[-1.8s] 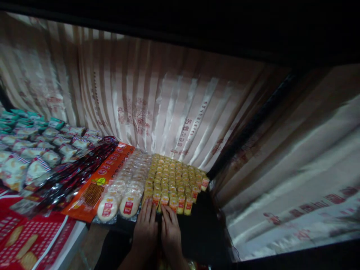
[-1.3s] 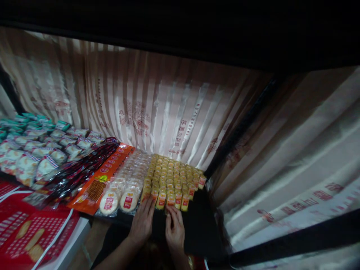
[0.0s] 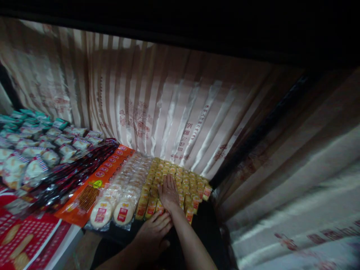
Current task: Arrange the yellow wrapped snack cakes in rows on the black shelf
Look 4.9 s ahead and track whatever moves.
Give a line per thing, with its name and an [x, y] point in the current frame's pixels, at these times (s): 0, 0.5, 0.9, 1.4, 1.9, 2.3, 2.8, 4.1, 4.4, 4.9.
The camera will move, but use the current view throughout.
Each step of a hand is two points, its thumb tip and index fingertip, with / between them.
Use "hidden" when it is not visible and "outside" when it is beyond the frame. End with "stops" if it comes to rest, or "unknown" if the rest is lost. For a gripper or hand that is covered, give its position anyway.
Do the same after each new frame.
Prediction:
left hand: [168, 244]/[175, 222] [168, 239]/[174, 219] [168, 232]/[173, 218] [168, 238]/[173, 218] [167, 235]/[172, 218] [167, 236]/[172, 218] [168, 238]/[174, 217] [166, 238]/[172, 222] [164, 240]/[174, 225] [168, 243]/[175, 233]
right hand: [159, 184]/[166, 176] [159, 175]/[165, 168] [160, 168]/[166, 163] [162, 167]/[168, 163] [157, 163]/[164, 158] [153, 163]/[157, 158] [160, 166]/[165, 161] [185, 228]/[184, 218] [186, 228]/[184, 219] [189, 228]/[188, 218]

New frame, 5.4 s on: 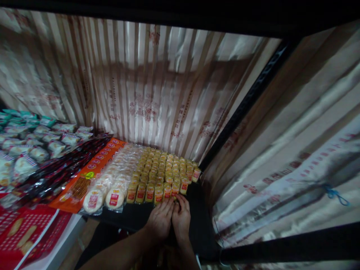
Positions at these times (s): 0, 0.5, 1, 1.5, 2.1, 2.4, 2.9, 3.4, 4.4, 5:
left hand: [171, 217]/[175, 203] [169, 215]/[172, 201] [172, 219]/[176, 207] [176, 219]/[177, 203] stops
right hand: [178, 203]/[175, 196] [179, 205]/[176, 197] [180, 205]/[176, 197] [180, 201]/[178, 194] [177, 196]/[176, 189] [178, 196]/[177, 188] [178, 195]/[175, 189] [179, 196]/[175, 189] [184, 187]/[182, 180] [165, 165]/[171, 160]

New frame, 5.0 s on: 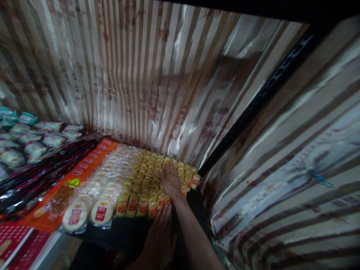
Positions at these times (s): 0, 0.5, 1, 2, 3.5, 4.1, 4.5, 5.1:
left hand: [174, 232]/[174, 209] [174, 232]/[174, 209] [174, 232]/[175, 209] [173, 234]/[175, 213] [175, 234]/[175, 217] stops
right hand: [162, 170]/[168, 164] [161, 167]/[169, 161] [162, 164]/[169, 159] [183, 198]/[182, 191] [180, 191]/[182, 182] [183, 185]/[184, 176] [179, 172]/[181, 165] [193, 194]/[191, 187]

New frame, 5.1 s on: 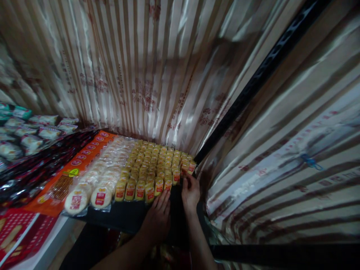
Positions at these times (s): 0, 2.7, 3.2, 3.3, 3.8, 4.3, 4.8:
yellow wrapped snack cake: hidden hidden [157, 248] [159, 242] [168, 230] [176, 206] [179, 182]
left hand: [170, 214]/[172, 200] outside [155, 263]/[158, 251] [157, 258]/[160, 245] [162, 238]/[164, 230] [170, 219]/[176, 200] [169, 211]/[174, 196]
right hand: [187, 179]/[186, 173] outside/[161, 269] [159, 256]/[161, 236] [160, 257]/[161, 239] [171, 237]/[178, 217] [178, 213]/[178, 203] [180, 185]/[182, 181]

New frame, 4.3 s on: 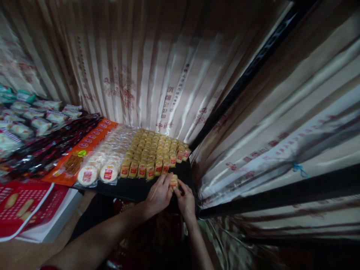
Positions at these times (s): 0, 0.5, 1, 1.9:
yellow wrapped snack cake: [174, 181] [177, 165] [174, 162] [174, 162]
right hand: [175, 186]/[176, 180] [178, 167]/[179, 164] [173, 165]/[173, 162] [173, 167]/[176, 162]

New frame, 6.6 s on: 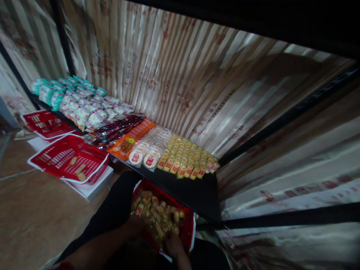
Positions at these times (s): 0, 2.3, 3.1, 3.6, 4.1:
yellow wrapped snack cake: hidden [159, 206] [190, 194] [208, 190] [215, 176]
right hand: [163, 234]/[162, 234] [169, 205]/[164, 203] [191, 195]/[192, 190] [210, 190]/[211, 188] [217, 177]/[219, 175]

